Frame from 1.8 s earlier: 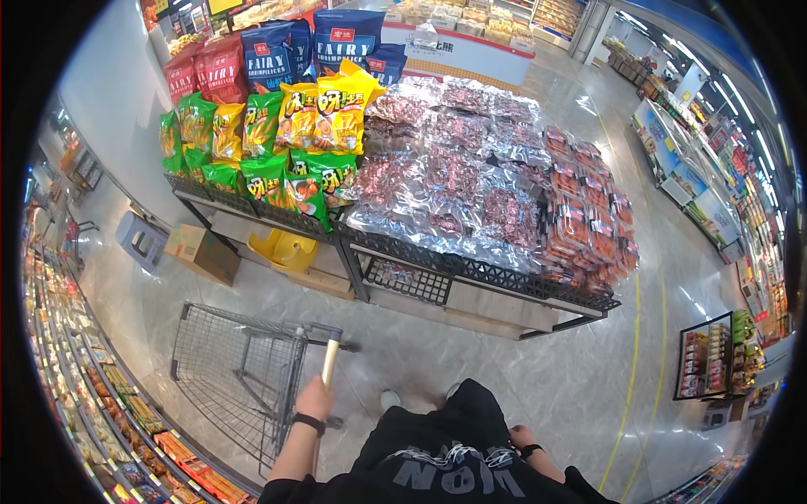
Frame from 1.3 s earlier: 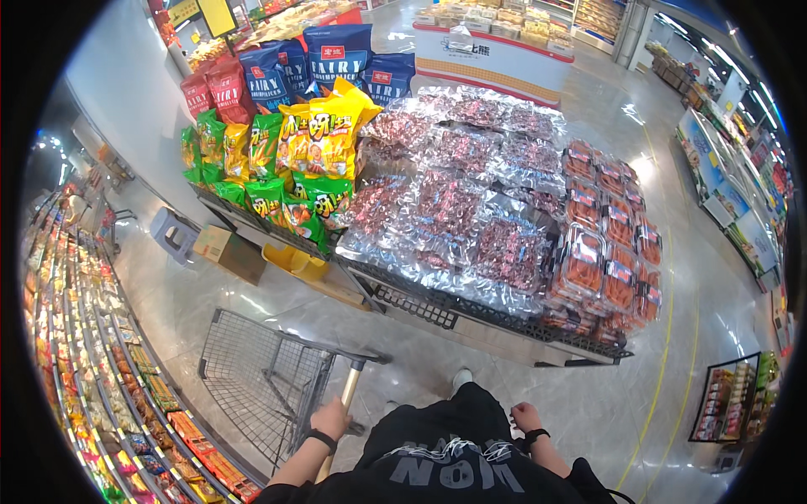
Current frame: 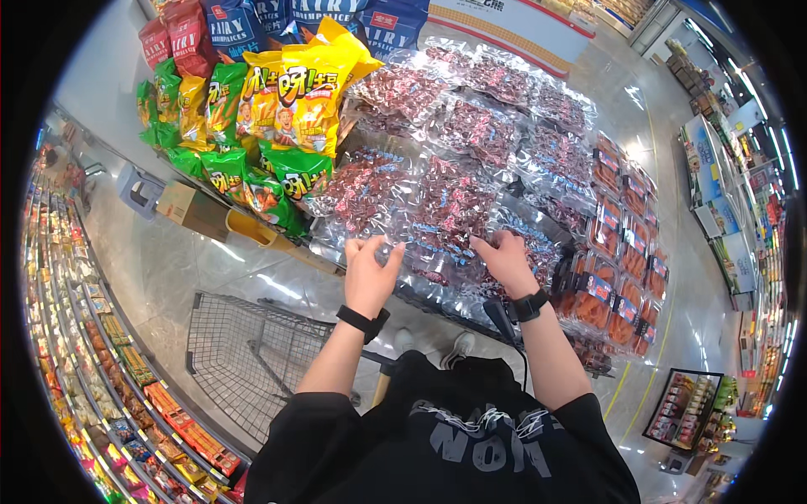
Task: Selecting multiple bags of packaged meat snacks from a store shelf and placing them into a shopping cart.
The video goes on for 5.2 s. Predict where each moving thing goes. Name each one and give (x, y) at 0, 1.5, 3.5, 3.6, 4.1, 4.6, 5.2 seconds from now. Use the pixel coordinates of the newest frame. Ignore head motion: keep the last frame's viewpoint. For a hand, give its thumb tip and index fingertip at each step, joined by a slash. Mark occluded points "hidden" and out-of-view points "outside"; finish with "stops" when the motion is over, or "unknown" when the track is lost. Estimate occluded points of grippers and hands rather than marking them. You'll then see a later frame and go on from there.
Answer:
clear bag of dark red meat snacks: (444, 217) (494, 254) (577, 254) (587, 253) (587, 269) (571, 285) (498, 350)
left hand: (402, 247)/(386, 243) (450, 297)/(452, 290) (538, 324)/(539, 278) (533, 316)/(536, 278) (528, 307)/(531, 280) (513, 334)/(499, 281) (476, 387)/(469, 350)
right hand: (473, 240)/(498, 236) (529, 298)/(532, 275) (588, 338)/(580, 311) (595, 335)/(588, 306) (598, 335)/(587, 311) (567, 362)/(569, 335) (513, 417)/(537, 381)

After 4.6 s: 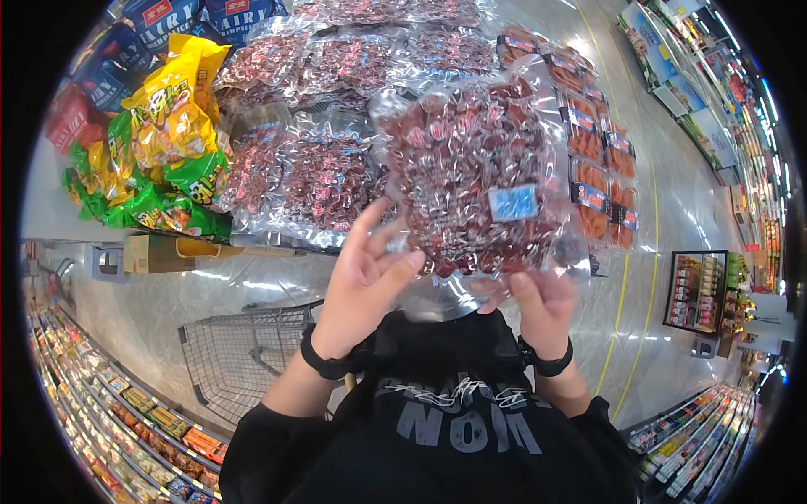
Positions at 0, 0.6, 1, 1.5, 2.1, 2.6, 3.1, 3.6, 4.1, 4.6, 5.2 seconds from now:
wire shopping cart: (242, 359) (242, 359) (242, 359) (242, 359) (242, 359) (242, 359) (242, 359) (242, 359) (242, 359) (242, 359) (250, 375)
clear bag of dark red meat snacks: (473, 183) (473, 307) (473, 229) (436, 160) (437, 157) (432, 166) (461, 259) (459, 346) (218, 420) (258, 371) (280, 338)
left hand: (419, 265)/(394, 207) (421, 334)/(402, 294) (394, 256)/(391, 231) (395, 183)/(383, 166) (399, 178)/(391, 167) (401, 200)/(379, 169) (427, 300)/(407, 255) (443, 373)/(413, 340) (251, 419)/(242, 404) (275, 367)/(275, 363) (297, 339)/(301, 344)
right hand: (510, 282)/(505, 247) (480, 357)/(491, 311) (468, 281)/(469, 251) (444, 222)/(472, 203) (446, 217)/(465, 200) (464, 227)/(476, 204) (488, 299)/(487, 246) (480, 346)/(463, 318) (388, 373)/(366, 346) (347, 392)/(329, 372) (359, 384)/(347, 373)

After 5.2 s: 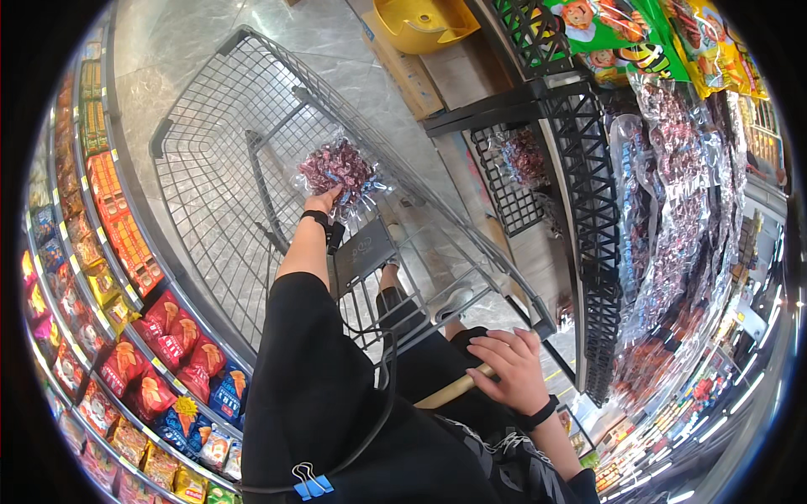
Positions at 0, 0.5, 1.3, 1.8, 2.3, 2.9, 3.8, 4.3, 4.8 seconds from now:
wire shopping cart: (296, 202) (324, 214) (253, 144) stops
clear bag of dark red meat snacks: (667, 290) (667, 290) (667, 290) (666, 286) (680, 325) (670, 262) (691, 286) (677, 325) (610, 385)
left hand: (340, 185)/(331, 189) (334, 149)/(328, 141) (665, 250)/(684, 219) (652, 233)/(669, 195) (644, 269)/(671, 238) (656, 209)/(651, 195) (674, 312)/(684, 271) (647, 367)/(670, 302) (577, 428)/(585, 382)
right hand: (477, 369)/(478, 348) (526, 381)/(534, 364) (635, 322)/(632, 306) (649, 306)/(643, 293) (664, 349)/(666, 335) (659, 282)/(658, 266) (669, 304)/(677, 283) (652, 358)/(672, 316) (607, 411)/(628, 340)

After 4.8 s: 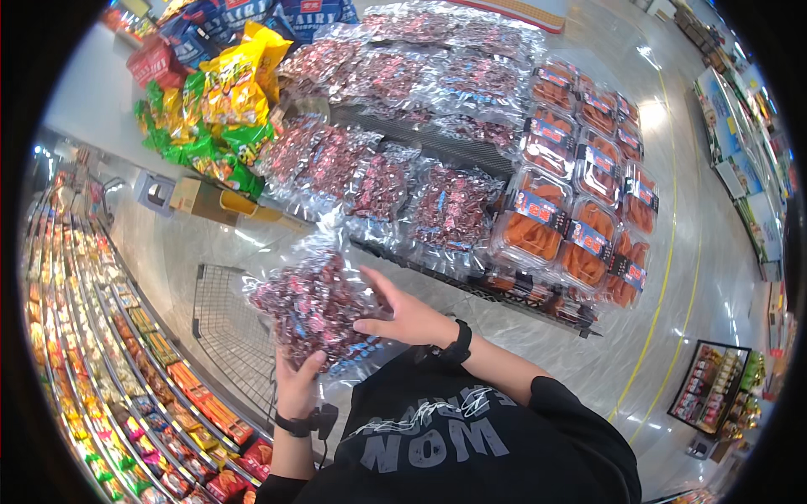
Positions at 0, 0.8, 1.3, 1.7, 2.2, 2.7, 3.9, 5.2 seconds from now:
clear bag of dark red meat snacks: (318, 309) (249, 342) (293, 351) (288, 342) (261, 331) hidden hidden hidden
left hand: (323, 354)/(296, 317) (251, 352)/(246, 350) (293, 356)/(286, 367) (287, 359)/(287, 366) (244, 269)/(245, 260) (404, 166)/(403, 149) (407, 258)/(411, 233) (401, 265)/(389, 265)
right hand: (358, 331)/(366, 268) (269, 325)/(272, 301) (282, 326)/(282, 307) (291, 313)/(286, 291) (412, 275)/(411, 251) (470, 267)/(470, 240) (465, 286)/(482, 273) (456, 274)/(478, 267)

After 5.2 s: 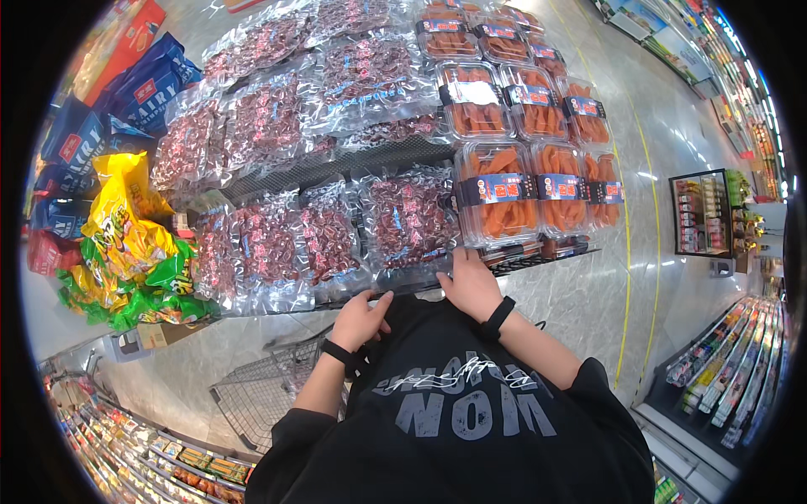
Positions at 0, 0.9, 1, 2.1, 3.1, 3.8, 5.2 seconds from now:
clear bag of dark red meat snacks: (410, 222) (410, 222) (410, 222) (406, 224) (395, 225) (380, 254) (403, 428)
left hand: (390, 296)/(376, 296) (381, 291)/(390, 295) (380, 291)/(389, 295) (378, 291)/(393, 294) (375, 303)/(384, 302) (344, 292)/(394, 277) (415, 459)/(381, 446)
right hand: (445, 273)/(460, 255) (450, 270)/(460, 263) (450, 270)/(460, 263) (449, 265)/(447, 264) (452, 273)/(443, 267) (450, 339)/(422, 320) (433, 417)/(407, 393)

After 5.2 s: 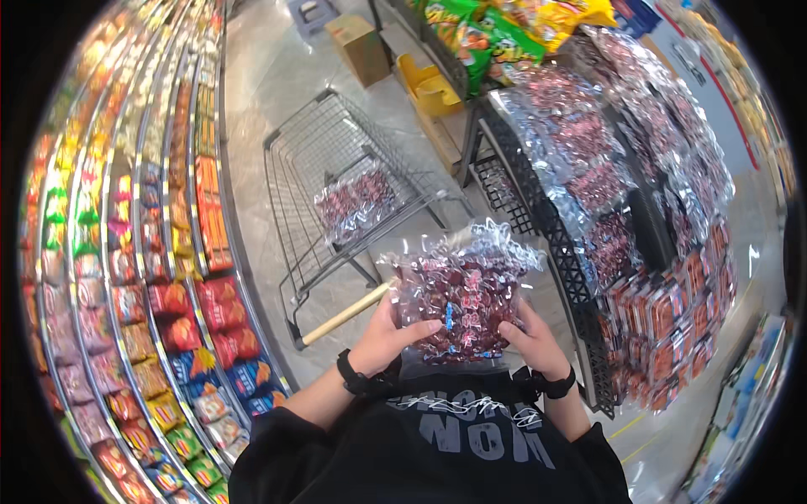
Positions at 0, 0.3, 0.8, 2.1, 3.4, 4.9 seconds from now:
clear bag of dark red meat snacks: (460, 300) (367, 231) (345, 169) (361, 185) stops
clear bag of dark red meat snacks: (570, 126) (570, 126) (570, 126) (570, 126) (560, 108) (599, 204)
left hand: (437, 326)/(425, 282) (333, 236)/(336, 217) (332, 171)/(335, 171) (456, 102)/(454, 87) (544, 142)/(561, 109) (558, 126)/(554, 107)
right hand: (499, 327)/(500, 291) (401, 221)/(403, 216) (364, 158)/(386, 151) (610, 299)/(615, 282) (591, 167)/(585, 175) (609, 209)/(622, 211)

